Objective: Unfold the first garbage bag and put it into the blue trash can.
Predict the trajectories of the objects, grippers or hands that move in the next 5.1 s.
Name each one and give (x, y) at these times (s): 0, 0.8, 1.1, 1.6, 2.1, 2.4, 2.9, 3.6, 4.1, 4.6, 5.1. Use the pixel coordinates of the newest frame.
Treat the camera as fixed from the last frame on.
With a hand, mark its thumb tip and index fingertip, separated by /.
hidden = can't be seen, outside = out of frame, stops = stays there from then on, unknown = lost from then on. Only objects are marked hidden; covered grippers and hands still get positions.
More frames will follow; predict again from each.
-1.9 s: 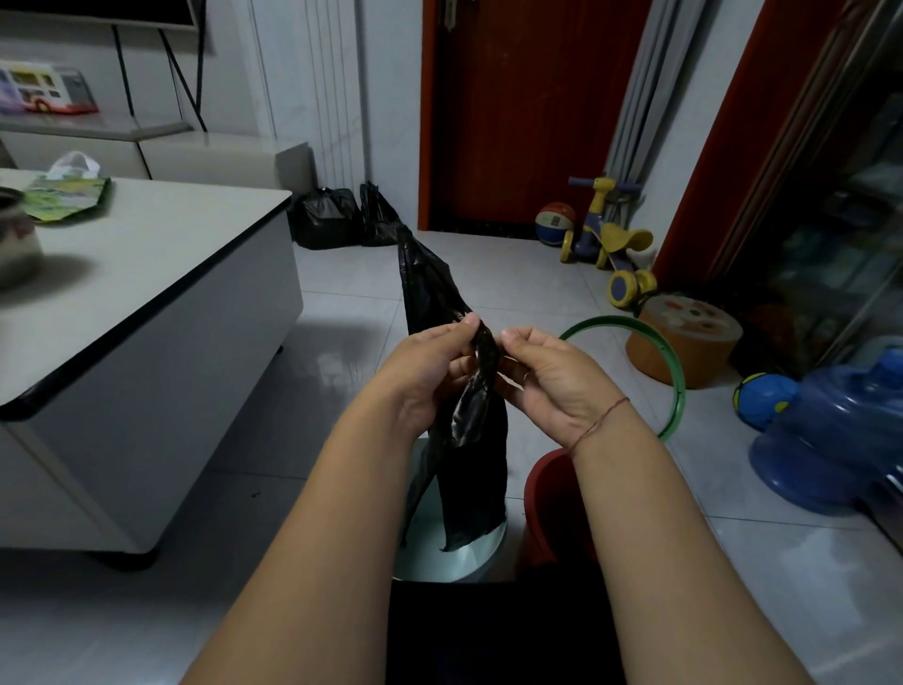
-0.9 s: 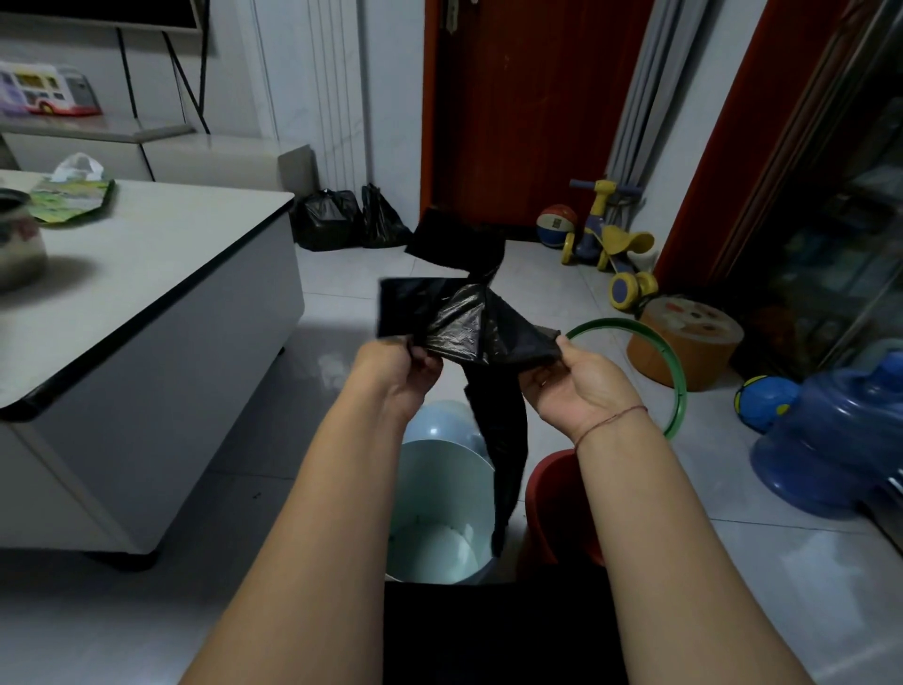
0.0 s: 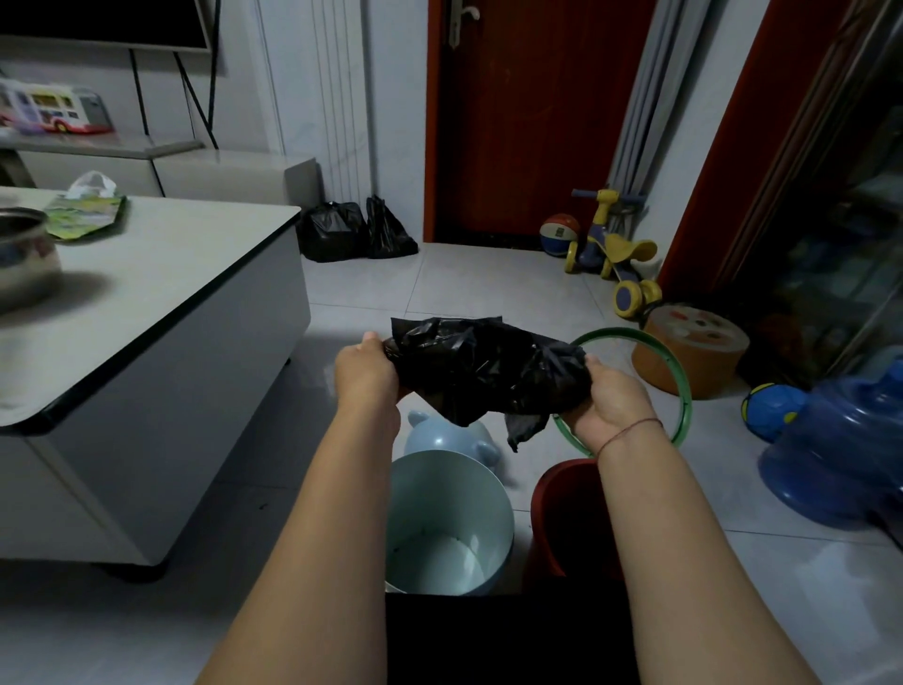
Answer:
black garbage bag: (484, 367) (515, 375) (517, 372) (493, 360) (483, 359) (484, 351) (496, 356) (489, 345) (463, 361) (492, 383) (481, 371)
left hand: (373, 338)/(396, 352) (491, 370)/(477, 351) (494, 390)/(502, 379) (382, 308)/(403, 321) (476, 379)/(472, 374) (462, 365)/(459, 358) (451, 352)/(455, 351) (472, 325)/(466, 323) (402, 330)/(398, 336) (431, 329)/(443, 342) (498, 356)/(484, 360)
right hand: (573, 356)/(552, 353) (559, 325)/(541, 333) (557, 327)/(543, 336) (644, 347)/(602, 336) (502, 357)/(496, 348) (480, 368)/(486, 375) (576, 336)/(543, 346) (484, 350)/(488, 344) (523, 355)/(504, 352) (572, 357)/(555, 365) (490, 362)/(489, 360)

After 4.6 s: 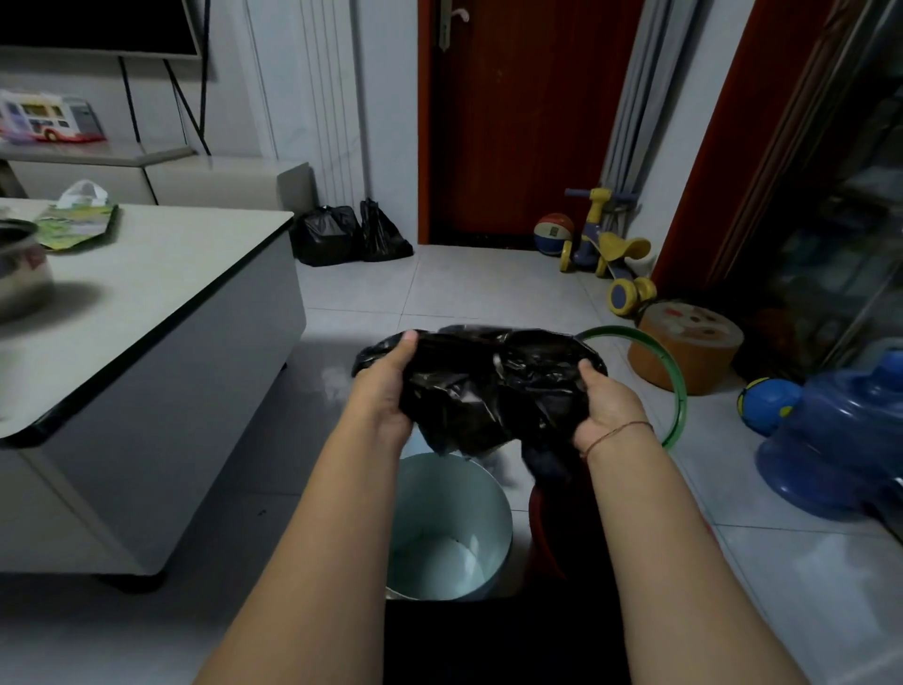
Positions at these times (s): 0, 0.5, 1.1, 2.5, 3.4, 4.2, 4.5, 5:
black garbage bag: (487, 384) (475, 373) (464, 363) (421, 485) (426, 523) (417, 514) (404, 505) (424, 510)
left hand: (424, 332)/(437, 345) (491, 357)/(478, 362) (465, 374)/(448, 374) (410, 518)/(402, 494) (366, 524)/(361, 464) (384, 499)/(385, 470) (363, 491)/(377, 461) (354, 479)/(335, 451)
right hand: (566, 357)/(550, 365) (483, 364)/(483, 361) (492, 381)/(493, 375) (485, 515)/(494, 473) (454, 454)/(464, 455) (412, 461)/(404, 441) (417, 455)/(406, 450) (467, 438)/(467, 425)

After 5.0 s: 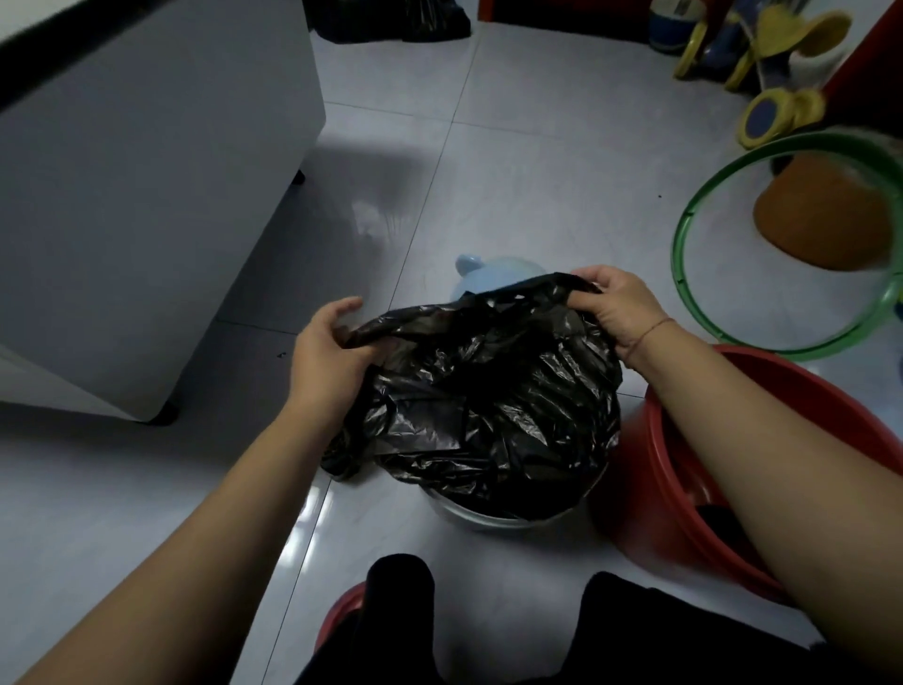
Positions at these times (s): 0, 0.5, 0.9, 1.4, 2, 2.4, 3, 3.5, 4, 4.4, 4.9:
black garbage bag: (487, 393) (496, 388) (499, 396) (498, 406) (467, 374) (463, 376) (458, 390) (462, 392) (456, 386) stops
left hand: (391, 341)/(364, 298) (452, 349)/(442, 304) (457, 397)/(419, 294) (446, 406)/(433, 314) (384, 328)/(408, 288) (360, 361)/(367, 365) (334, 412)/(347, 352) (354, 424)/(420, 367) (356, 444)/(360, 438) (369, 478)/(372, 454) (369, 502)/(384, 462)
right hand: (557, 300)/(562, 281) (543, 299)/(572, 289) (527, 345)/(525, 306) (519, 369)/(513, 331) (547, 363)/(536, 364) (530, 364)/(525, 361) (566, 376)/(530, 372) (514, 472)/(523, 356) (523, 491)/(532, 456) (526, 477)/(535, 457) (539, 473)/(532, 446)

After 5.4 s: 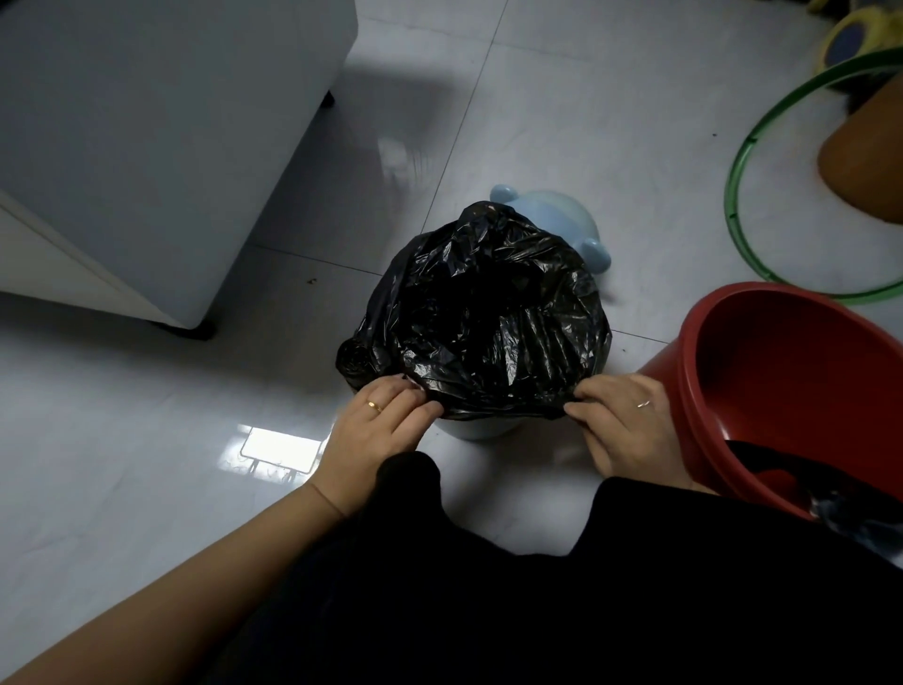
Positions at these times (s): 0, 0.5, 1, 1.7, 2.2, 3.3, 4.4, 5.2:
black garbage bag: (484, 314) (485, 312) (463, 298) (468, 312) (487, 323) (497, 331) (497, 339) (494, 344)
left hand: (411, 402)/(433, 393) (402, 415)/(429, 391) (349, 374)/(371, 347) (418, 251)/(413, 223) (436, 242)/(424, 215) (413, 311)/(434, 241) (511, 411)/(454, 387) (448, 333)/(464, 294)
right hand: (582, 398)/(573, 398) (580, 397)/(565, 393) (582, 384)/(574, 359) (483, 267)/(482, 218) (455, 231)/(463, 199) (492, 348)/(467, 294) (503, 374)/(485, 333) (508, 338)/(490, 297)

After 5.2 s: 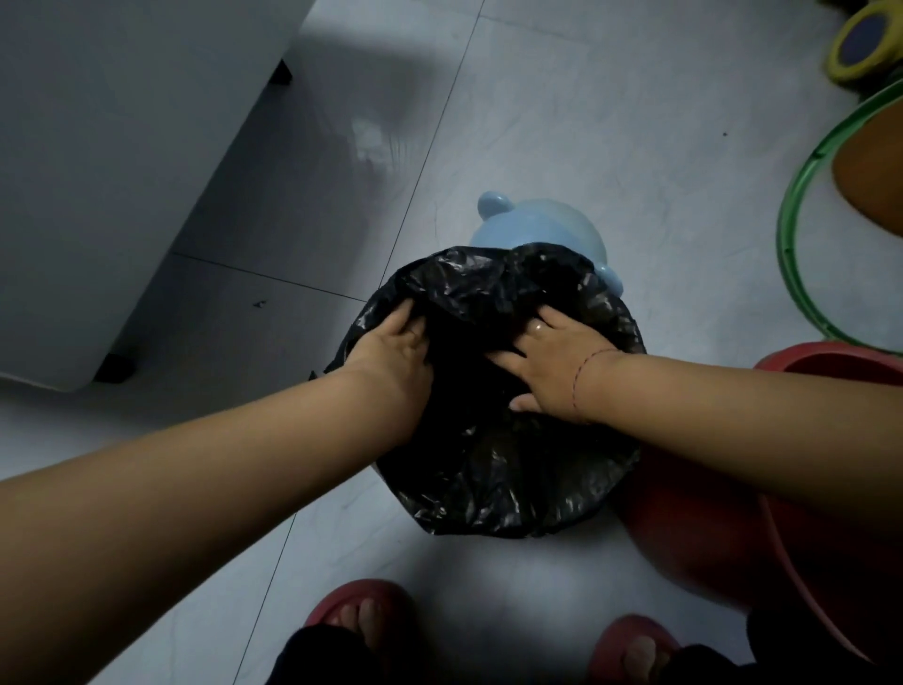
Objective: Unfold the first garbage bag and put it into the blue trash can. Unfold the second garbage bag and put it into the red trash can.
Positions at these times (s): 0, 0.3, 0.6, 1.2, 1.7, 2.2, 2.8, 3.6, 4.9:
black garbage bag: (483, 393) (484, 375) (484, 375) (486, 374) (467, 302) stops
left hand: (426, 398)/(447, 341) (530, 434)/(499, 384) (524, 578)/(486, 498) (493, 580)/(444, 501) outside (845, 683)/outside outside outside unknown
right hand: (503, 398)/(479, 341) (493, 374)/(454, 350) (481, 318)/(451, 282) (511, 471)/(490, 434) outside outside outside unknown

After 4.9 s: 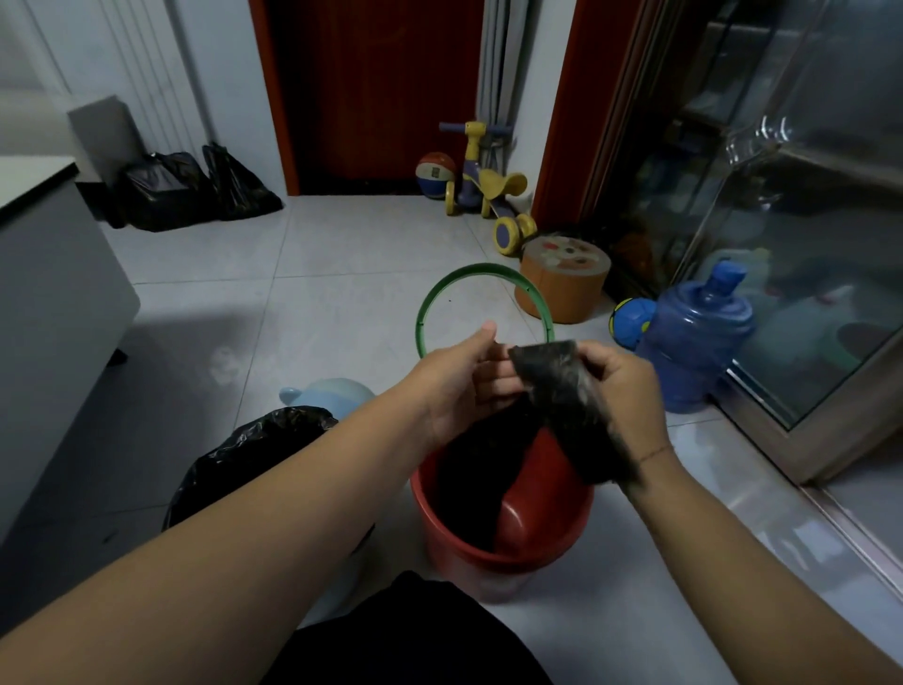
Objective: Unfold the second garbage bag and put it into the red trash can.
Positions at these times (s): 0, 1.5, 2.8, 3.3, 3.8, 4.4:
black garbage bag: (529, 410) (508, 395) (515, 391) (521, 371) (546, 378) (513, 402)
left hand: (506, 330)/(517, 354) (508, 329)/(510, 348) (472, 290)/(474, 320) (413, 302)/(411, 322) (548, 374)/(532, 327) (516, 372)/(532, 353)
right hand: (552, 360)/(540, 351) (527, 380)/(518, 381) (600, 315)/(590, 321) (671, 312)/(659, 320) (622, 293)/(613, 301) (594, 326)/(595, 335)

